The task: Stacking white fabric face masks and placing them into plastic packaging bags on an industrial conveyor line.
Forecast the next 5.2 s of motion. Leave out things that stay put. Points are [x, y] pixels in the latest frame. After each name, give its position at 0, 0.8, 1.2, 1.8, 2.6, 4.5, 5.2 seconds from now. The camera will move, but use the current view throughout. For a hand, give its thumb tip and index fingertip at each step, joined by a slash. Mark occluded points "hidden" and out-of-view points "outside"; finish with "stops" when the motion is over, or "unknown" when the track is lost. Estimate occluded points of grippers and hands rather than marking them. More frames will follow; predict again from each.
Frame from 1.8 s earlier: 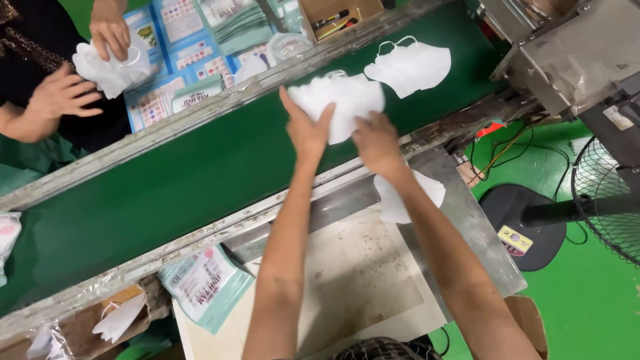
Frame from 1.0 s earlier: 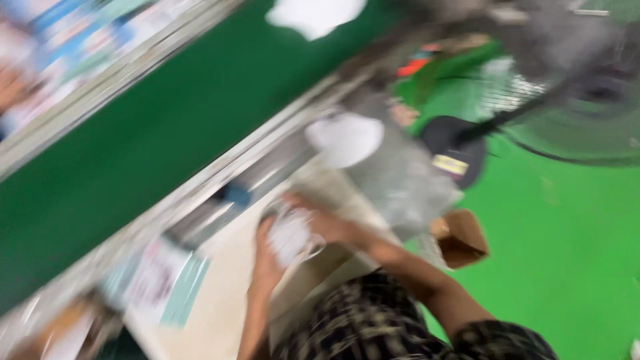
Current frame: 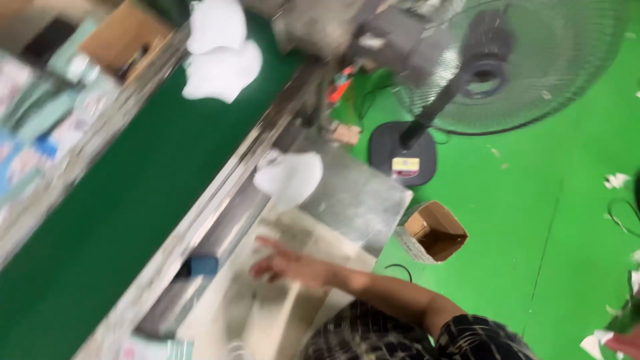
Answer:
stack of white face masks: [263, 288] [254, 308] [256, 316] [257, 314] [271, 333] hidden hidden
teal printed plastic bag: outside outside outside outside outside hidden [273, 328]
right hand: [281, 267]/[258, 244] [282, 311]/[260, 286] [259, 334]/[232, 289] [251, 298]/[243, 290] [258, 321]/[254, 317] [277, 298]/[260, 287] [272, 309]/[271, 307]

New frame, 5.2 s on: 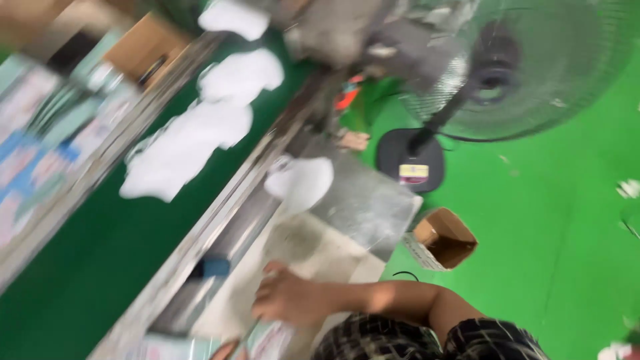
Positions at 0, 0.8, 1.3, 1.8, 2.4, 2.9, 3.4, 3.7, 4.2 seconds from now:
teal printed plastic bag: [268, 340] outside hidden hidden hidden hidden hidden hidden hidden
stack of white face masks: hidden [165, 155] [165, 155] [165, 155] [165, 155] [148, 142] [246, 305] [252, 307] [249, 295]
left hand: [250, 344]/[246, 340] outside [256, 303]/[255, 294] [287, 281]/[285, 274] [163, 243]/[146, 241] [172, 155]/[107, 161] [270, 329]/[222, 289] [276, 312]/[240, 288] [266, 310]/[250, 294]
right hand: [267, 321]/[267, 319] [271, 283]/[261, 268] [275, 282]/[269, 273] [277, 284]/[265, 268] [256, 202]/[248, 195] [204, 162]/[190, 151] [282, 301]/[255, 257] [281, 308]/[258, 264] [273, 303]/[252, 262]

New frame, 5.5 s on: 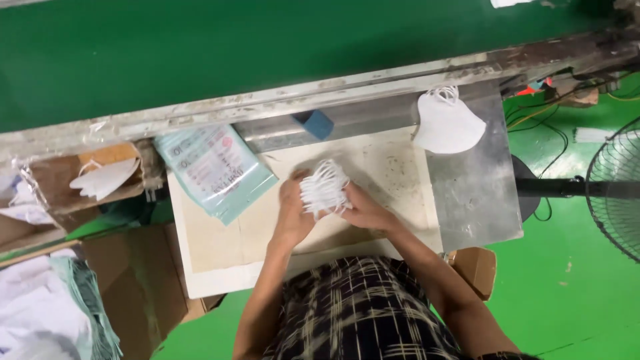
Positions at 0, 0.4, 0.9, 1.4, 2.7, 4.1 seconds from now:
stack of white face masks: [325, 190] [313, 202] [286, 210] [297, 226] [260, 245] [234, 304]
teal printed plastic bag: [220, 172] [220, 172] [232, 183] [262, 185] [269, 233] [291, 242]
left hand: [326, 207]/[308, 177] [300, 200]/[295, 190] [254, 214]/[252, 206] [270, 213]/[269, 213] [322, 274]/[318, 247] [292, 219]/[293, 206]
right hand: [328, 208]/[323, 179] [337, 193]/[331, 187] [322, 199]/[320, 188] [319, 204]/[317, 194] [323, 212]/[315, 203] [317, 205]/[322, 204]

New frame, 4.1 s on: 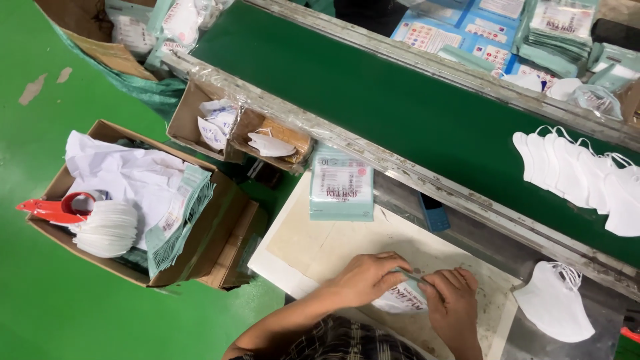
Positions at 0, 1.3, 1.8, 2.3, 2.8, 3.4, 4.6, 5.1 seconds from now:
stack of white face masks: hidden hidden outside outside outside outside [477, 264] [467, 259]
left hand: [402, 277]/[409, 267] [483, 173]/[487, 162] [480, 181]/[484, 176] [487, 179]/[489, 176] [487, 179]/[491, 176] [533, 131]/[501, 107] [425, 289]/[433, 240] [408, 265]/[408, 256]
right hand: [422, 283]/[424, 286] [603, 262]/[615, 257] [596, 266]/[608, 260] [599, 270]/[615, 266] [609, 271]/[625, 265] outside [430, 279]/[478, 253] [440, 288]/[482, 259]

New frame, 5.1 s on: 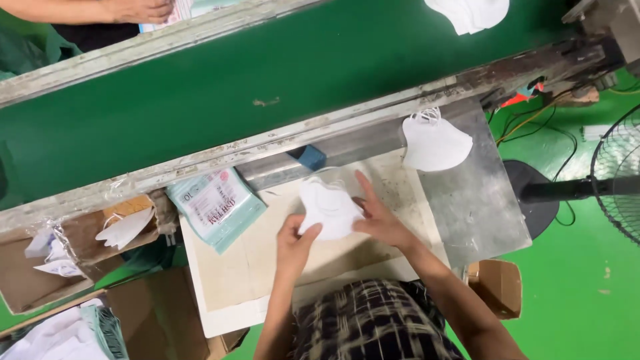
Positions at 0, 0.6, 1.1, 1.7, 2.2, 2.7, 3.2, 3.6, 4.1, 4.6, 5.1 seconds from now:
stack of white face masks: [329, 209] [317, 248] [306, 223] [295, 235] [291, 237] [282, 250] [294, 250] [300, 240] [268, 234] [283, 266] [296, 271]
teal printed plastic bag: [217, 207] [217, 207] [217, 207] [217, 207] [217, 214] [224, 217] [248, 223] [275, 208] [240, 240] [290, 265] [304, 261]
teal printed plastic bag: hidden hidden hidden hidden hidden hidden [184, 242] [197, 236] stops
left hand: [320, 229]/[314, 221] [316, 256]/[310, 239] [307, 239]/[291, 221] [310, 236]/[301, 221] [256, 250]/[248, 233] [263, 253]/[261, 242] [278, 248]/[276, 248] [296, 250]/[283, 236] [289, 241]/[276, 225] [297, 262]/[284, 241] [283, 252]/[282, 244]
right hand: [350, 226]/[358, 173] [370, 199]/[349, 184] [323, 233]/[318, 212] [325, 225]/[318, 218] [313, 219]/[307, 208] [301, 231]/[298, 226] [313, 226]/[310, 216] [324, 219]/[320, 214] [315, 230]/[307, 215] [324, 251]/[315, 247] [335, 232]/[335, 224]

